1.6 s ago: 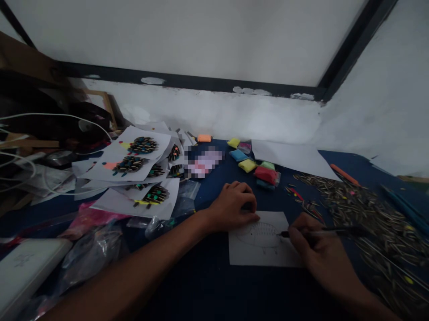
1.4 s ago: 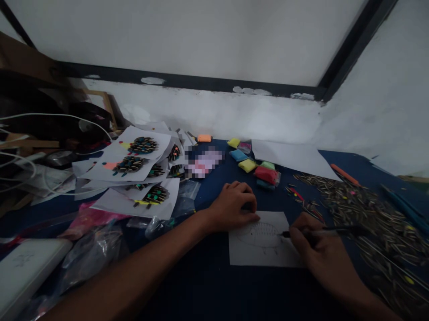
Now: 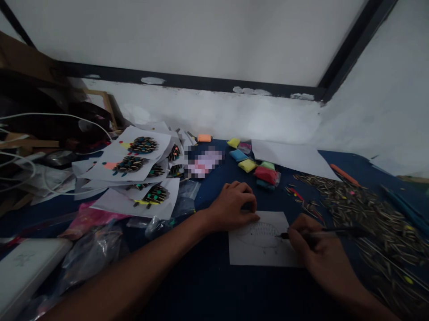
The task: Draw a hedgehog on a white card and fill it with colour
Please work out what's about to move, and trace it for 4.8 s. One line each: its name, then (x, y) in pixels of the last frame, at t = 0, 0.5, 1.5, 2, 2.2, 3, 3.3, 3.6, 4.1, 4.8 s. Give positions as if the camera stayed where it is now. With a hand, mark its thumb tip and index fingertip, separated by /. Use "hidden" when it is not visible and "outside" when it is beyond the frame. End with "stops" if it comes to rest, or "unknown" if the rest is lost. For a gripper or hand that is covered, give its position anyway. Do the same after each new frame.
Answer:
black pen: (322, 234) (323, 234) (348, 241) (341, 236) (343, 302) (394, 242) (323, 225) (329, 231) (332, 243) (324, 242)
white card with hedgehog outline: (261, 238) (261, 238) (261, 238) (261, 238) (261, 238) (263, 239) (264, 239) (265, 248) (268, 256) (263, 247)
left hand: (259, 220)/(253, 213) (259, 220)/(254, 213) (258, 220)/(254, 217) (258, 221)/(254, 219) (258, 221)/(258, 216) (253, 213)/(258, 212) (253, 212)/(257, 212) (253, 214)/(255, 214) (246, 221)/(246, 219) (254, 221)/(255, 216)
right hand: (289, 227)/(295, 243) (288, 226)/(296, 243) (300, 226)/(300, 233) (291, 229)/(291, 230) (287, 285)/(288, 299) (322, 222)/(325, 235) (288, 216)/(281, 212) (292, 219)/(282, 215) (294, 232)/(283, 228) (287, 234)/(294, 265)

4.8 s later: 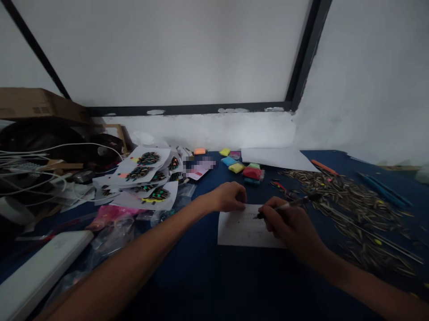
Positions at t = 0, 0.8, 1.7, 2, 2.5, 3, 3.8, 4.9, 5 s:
black pen: (287, 206) (284, 216) (285, 220) (283, 219) stops
left hand: (242, 209)/(244, 205) (243, 206)/(242, 200) (252, 202)/(253, 192) stops
right hand: (261, 205)/(270, 230) (256, 219)/(261, 229) (257, 218)/(263, 230) (254, 216)/(261, 229) stops

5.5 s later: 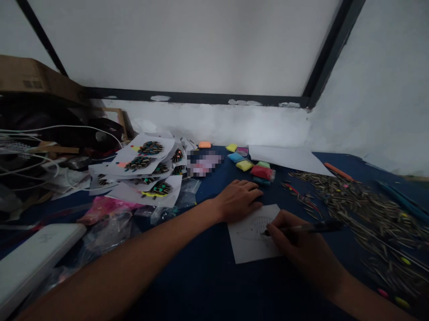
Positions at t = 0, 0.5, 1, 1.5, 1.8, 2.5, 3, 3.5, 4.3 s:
black pen: (302, 229) (306, 225) (305, 225) (305, 226) (304, 226) (308, 223) (307, 224) (307, 224) (310, 221)
right hand: (267, 225)/(275, 239) (271, 221)/(278, 233) (270, 221)/(278, 234) (269, 221)/(278, 235) (270, 222)/(279, 236) (272, 220)/(282, 234) (272, 220)/(281, 232) (272, 220)/(280, 234) (276, 218)/(283, 231)

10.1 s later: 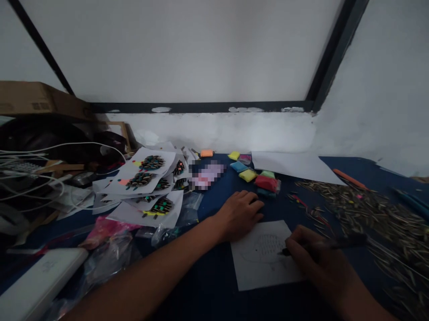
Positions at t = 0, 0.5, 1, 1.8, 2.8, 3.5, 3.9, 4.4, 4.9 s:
left hand: (262, 216)/(262, 208) (263, 215)/(265, 205) (264, 215)/(264, 206) (264, 214)/(264, 206) (264, 214)/(263, 206) (263, 214)/(262, 207) (264, 215)/(263, 208) (267, 220)/(263, 209) (268, 223)/(265, 208)

